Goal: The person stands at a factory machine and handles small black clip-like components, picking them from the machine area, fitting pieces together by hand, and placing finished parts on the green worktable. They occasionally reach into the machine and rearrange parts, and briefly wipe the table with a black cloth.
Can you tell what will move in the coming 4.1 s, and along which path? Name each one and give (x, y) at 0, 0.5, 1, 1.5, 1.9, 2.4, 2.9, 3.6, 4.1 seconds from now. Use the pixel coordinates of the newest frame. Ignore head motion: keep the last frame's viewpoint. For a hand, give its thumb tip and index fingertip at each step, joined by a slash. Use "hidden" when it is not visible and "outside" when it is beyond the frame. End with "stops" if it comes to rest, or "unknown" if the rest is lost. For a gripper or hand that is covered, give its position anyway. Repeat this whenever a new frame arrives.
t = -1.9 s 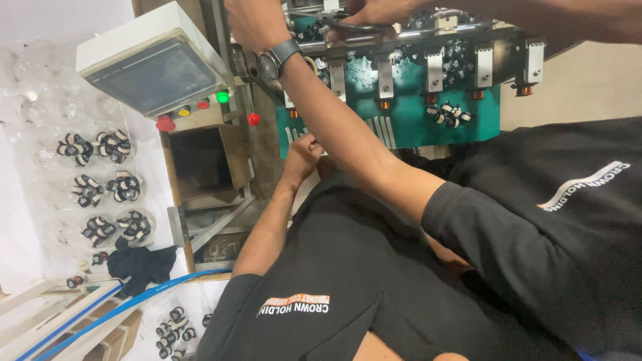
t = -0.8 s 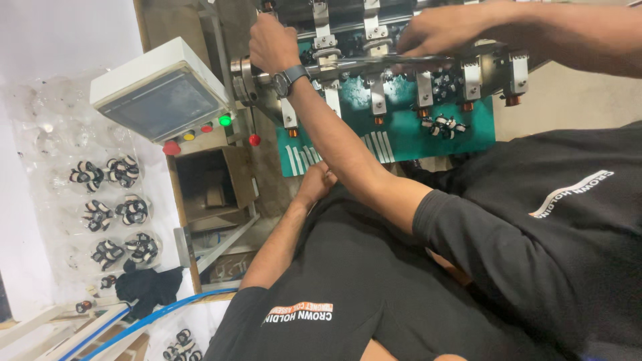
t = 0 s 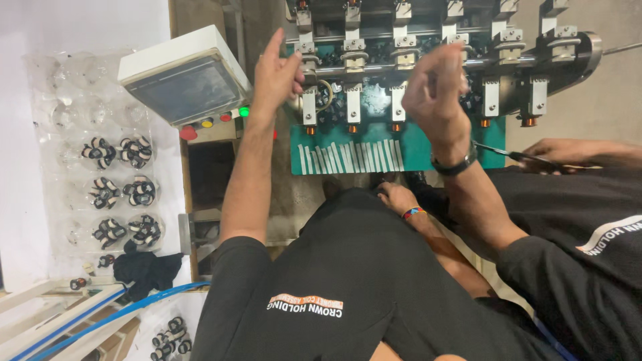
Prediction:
left hand: (297, 55)/(281, 29) (285, 37)/(285, 21) (302, 36)/(311, 20) (375, 205)/(382, 193) (344, 193)/(339, 195) (340, 197)/(336, 188) (344, 195)/(340, 188) stops
right hand: (377, 145)/(383, 139) (380, 195)/(382, 187) (381, 193)/(383, 184) (383, 195)/(388, 187) (407, 214)/(408, 207) (410, 218)/(409, 211) (412, 235)/(408, 228) (412, 236)/(412, 233) (418, 229)/(419, 224)

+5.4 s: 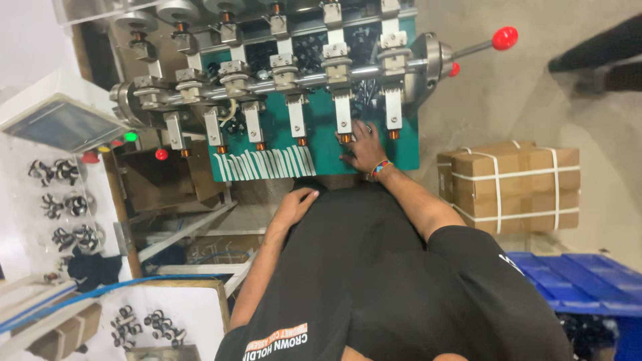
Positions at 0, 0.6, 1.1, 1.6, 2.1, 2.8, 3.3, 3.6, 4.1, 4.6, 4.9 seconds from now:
bunch of taped black coils: (357, 134) (359, 132) (360, 130) (358, 150) (246, 226) (172, 321) stops
black cloth: (92, 270) (92, 270) (92, 270) (92, 270) (92, 270) (92, 270) (69, 275) (181, 199) (179, 256) (229, 214) (249, 185)
left hand: (315, 194)/(314, 192) (294, 265)/(298, 269) (289, 232)/(288, 233) (285, 235)/(284, 237) (268, 273)/(270, 271) (218, 274)/(218, 267) (70, 270)/(64, 267) (186, 274)/(180, 262) (141, 265)/(160, 218) (249, 243)/(251, 212) (243, 214)/(226, 198)
right hand: (337, 157)/(339, 133) (352, 154)/(353, 137) (352, 141)/(351, 132) (351, 154)/(348, 144) (251, 230)/(241, 227) (180, 287)/(157, 280) (254, 224)/(254, 210) (186, 212)/(184, 207) (166, 278)/(154, 259) (229, 217)/(224, 202) (248, 203)/(234, 190)

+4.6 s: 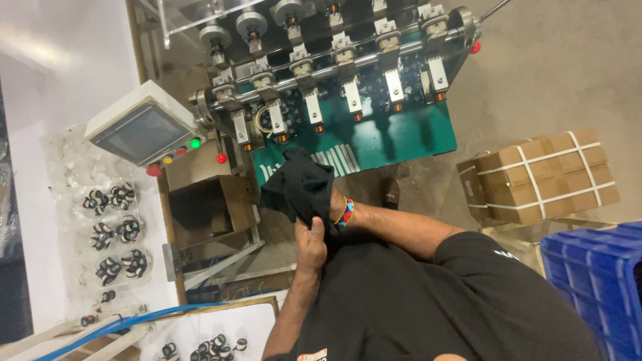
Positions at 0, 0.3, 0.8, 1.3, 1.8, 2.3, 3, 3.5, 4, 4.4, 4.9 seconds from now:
black cloth: (298, 188) (311, 164) (300, 177) (271, 179) (250, 180) (226, 229) (96, 309) (132, 300) stops
black bobbin with copper winding: (440, 96) (440, 96) (440, 96) (440, 96) (440, 96) (440, 96) (440, 96) (440, 96) (440, 96) (441, 98) (404, 134)
left hand: (317, 218)/(313, 194) (307, 194)/(289, 182) (275, 207)/(279, 185) (272, 225)/(278, 188) (250, 226)/(258, 190) (223, 224)/(216, 221) (115, 300)/(65, 328) (357, 181)/(358, 177) (421, 115)/(411, 117) (424, 128)/(426, 135) (391, 160)/(393, 142)
right hand: (294, 197)/(288, 185) (309, 187)/(294, 176) (317, 195)/(302, 179) (279, 205)/(263, 191) (251, 184)/(249, 185) (241, 222)/(244, 240) (335, 209)/(337, 194) (397, 170)/(402, 160) (416, 170)/(415, 159) (436, 133)/(431, 126) (409, 148)/(411, 168)

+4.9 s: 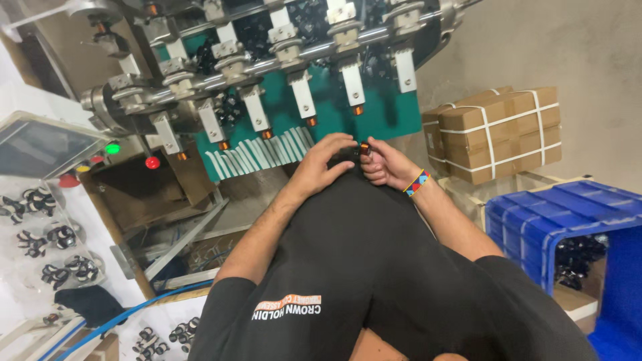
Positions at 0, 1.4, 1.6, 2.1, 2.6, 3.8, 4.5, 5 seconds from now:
black bobbin with copper winding: (364, 149) (299, 176) (315, 159) (300, 147) (259, 178) (268, 190) (340, 164) (363, 120)
white tape strip: (310, 139) (310, 139) (310, 139) (310, 139) (310, 139) (285, 181) (341, 162) (362, 120)
left hand: (350, 163)/(353, 142) (297, 174)/(305, 161) (319, 160)/(319, 144) (297, 151)/(298, 140) (274, 180)/(262, 167) (273, 187)/(283, 175) (327, 181)/(329, 151) (344, 132)/(339, 129)
right hand: (371, 137)/(373, 161) (328, 154)/(330, 163) (326, 158)/(330, 163) (316, 176)/(318, 182) (299, 126)/(300, 123) (282, 184)/(279, 181) (339, 170)/(340, 157) (366, 132)/(366, 116)

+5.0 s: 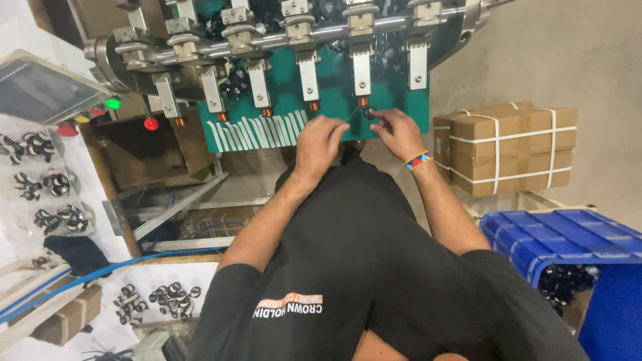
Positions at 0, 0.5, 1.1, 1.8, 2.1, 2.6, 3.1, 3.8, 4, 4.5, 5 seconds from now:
black bobbin with copper winding: (363, 101) (345, 136) (236, 152) (281, 137) (268, 142) (260, 157) (255, 163) (248, 156) (252, 164) (297, 153) (383, 114)
white tape strip: (305, 119) (305, 119) (305, 119) (305, 119) (305, 119) (304, 167) (274, 160) (261, 161) (274, 159) (304, 149) (385, 113)
left hand: (348, 123)/(343, 119) (333, 146)/(338, 132) (255, 156)/(256, 137) (286, 139)/(288, 125) (278, 145)/(272, 134) (279, 161)/(261, 141) (268, 165)/(263, 149) (253, 157)/(261, 141) (257, 159)/(272, 151) (300, 158)/(297, 114) (330, 108)/(309, 90)
right hand: (372, 127)/(374, 110) (359, 127)/(352, 146) (280, 183)/(280, 188) (286, 172)/(287, 178) (315, 133)/(317, 117) (301, 163)/(301, 160) (282, 166)/(286, 151) (270, 168)/(273, 165) (273, 161)/(271, 156) (304, 164)/(303, 145) (380, 121)/(389, 106)

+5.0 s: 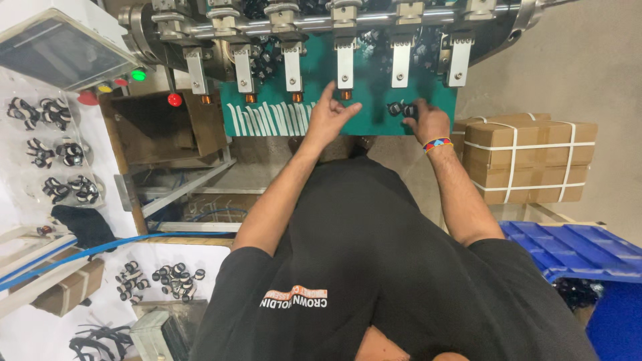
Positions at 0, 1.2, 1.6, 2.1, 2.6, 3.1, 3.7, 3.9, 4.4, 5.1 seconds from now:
black bobbin with copper winding: (409, 110) (405, 96) stops
black bobbin with copper winding: (346, 95) (302, 131) (306, 140) (337, 118) (306, 132) (288, 129) (289, 129) (293, 124) (327, 135) (358, 147)
white tape strip: (321, 117) (321, 117) (321, 117) (321, 117) (321, 117) (301, 141) (300, 142) (302, 136) (335, 136) (358, 147)
left hand: (359, 99)/(337, 79) (298, 142)/(300, 121) (303, 149)/(310, 132) (333, 128)/(333, 111) (305, 140)/(302, 130) (292, 142)/(280, 111) (291, 141)/(291, 121) (294, 136)/(293, 114) (320, 141)/(333, 126) (352, 154)/(365, 130)
right hand: (404, 118)/(414, 104) (311, 171)/(309, 175) (318, 158)/(319, 158) (335, 149)/(334, 148) (340, 113)/(341, 98) (304, 151)/(304, 141) (304, 159)/(307, 152) (308, 153)/(308, 157) (338, 133)/(336, 129) (358, 158)/(356, 139)

